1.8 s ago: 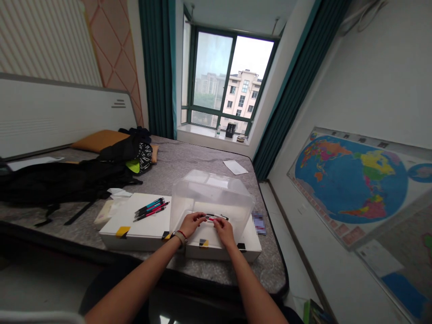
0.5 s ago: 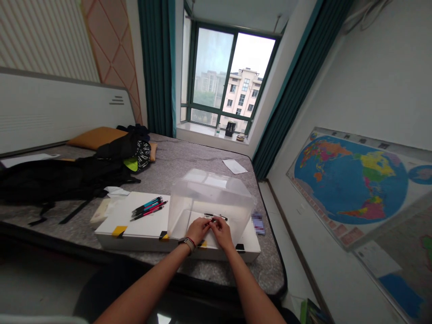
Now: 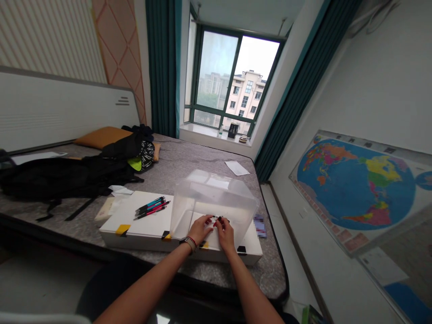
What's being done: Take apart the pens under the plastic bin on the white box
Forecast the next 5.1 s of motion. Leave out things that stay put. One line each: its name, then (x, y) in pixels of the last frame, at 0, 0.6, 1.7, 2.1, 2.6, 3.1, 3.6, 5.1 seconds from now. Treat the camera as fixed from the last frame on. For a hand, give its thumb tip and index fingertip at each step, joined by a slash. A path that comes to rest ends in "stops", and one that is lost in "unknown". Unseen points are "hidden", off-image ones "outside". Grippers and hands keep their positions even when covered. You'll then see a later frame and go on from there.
red pen with black grip: (151, 212) (151, 212) (151, 212) (151, 212) (158, 210) (155, 221) (205, 223) (209, 224)
left hand: (211, 228)/(214, 217) (212, 227)/(213, 227) (213, 231)/(214, 233) (160, 216)/(162, 212) (163, 212)/(165, 210) (162, 223)/(163, 216) (213, 227)/(215, 226) (211, 226)/(212, 224)
right hand: (219, 221)/(217, 221) (222, 221)/(223, 216) (219, 223)/(214, 227) stops

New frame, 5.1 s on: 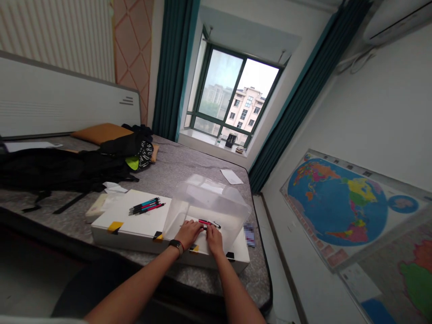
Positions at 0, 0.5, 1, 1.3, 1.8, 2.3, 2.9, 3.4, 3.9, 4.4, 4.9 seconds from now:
left hand: (203, 230)/(204, 228) (203, 231)/(202, 230) (203, 233)/(203, 229) (203, 231)/(202, 231) (203, 233)/(203, 228) (202, 230)/(202, 229) (197, 230)/(205, 225) (199, 230)/(204, 223) (202, 230)/(203, 223) (193, 231)/(202, 226) (198, 230)/(202, 228)

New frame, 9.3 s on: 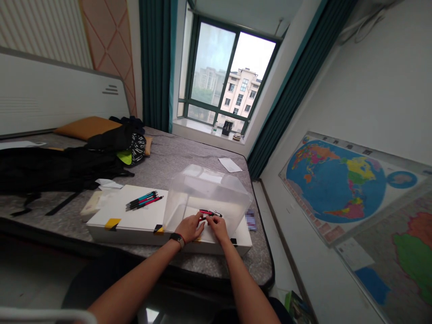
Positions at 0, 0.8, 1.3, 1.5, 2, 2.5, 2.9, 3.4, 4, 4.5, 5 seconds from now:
right hand: (208, 218)/(208, 225) (213, 216)/(212, 220) (212, 217)/(211, 218) (212, 216)/(212, 222) (211, 215)/(212, 223) (211, 216)/(211, 220) (209, 219)/(209, 217) (209, 219)/(209, 216) (209, 218)/(210, 217) (214, 214)/(214, 214) (214, 215)/(216, 214)

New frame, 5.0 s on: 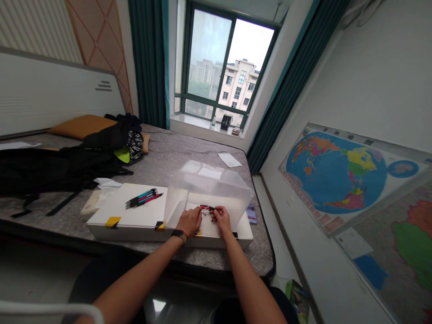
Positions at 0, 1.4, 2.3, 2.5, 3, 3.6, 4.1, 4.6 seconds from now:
red pen with black grip: (200, 212) (202, 213) (199, 211) (195, 208) (196, 203) (208, 204) (204, 205) (201, 207)
left hand: (202, 213)/(201, 212) (204, 216)/(202, 218) (202, 213)/(201, 214) (197, 207)/(196, 212) (203, 202)/(194, 209) (214, 207)/(208, 204) (207, 203)/(207, 202) (199, 208)/(205, 210)
right hand: (214, 210)/(217, 209) (214, 210)/(214, 211) (211, 212)/(210, 216) (213, 210)/(210, 216) (215, 209)/(211, 215) stops

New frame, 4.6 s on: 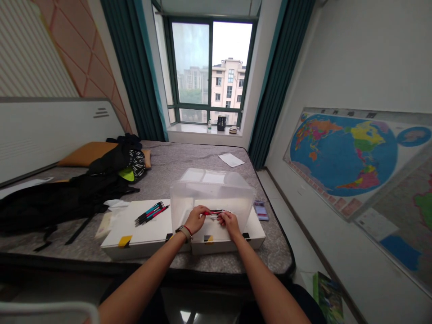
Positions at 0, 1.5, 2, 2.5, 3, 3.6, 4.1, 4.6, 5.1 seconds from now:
left hand: (205, 214)/(211, 215) (206, 212)/(213, 204) (198, 218)/(201, 209) (178, 228)/(182, 228) (163, 211)/(163, 210) (165, 210)/(164, 211) (165, 211)/(164, 211) (166, 215)/(165, 215) (166, 219)/(162, 220)

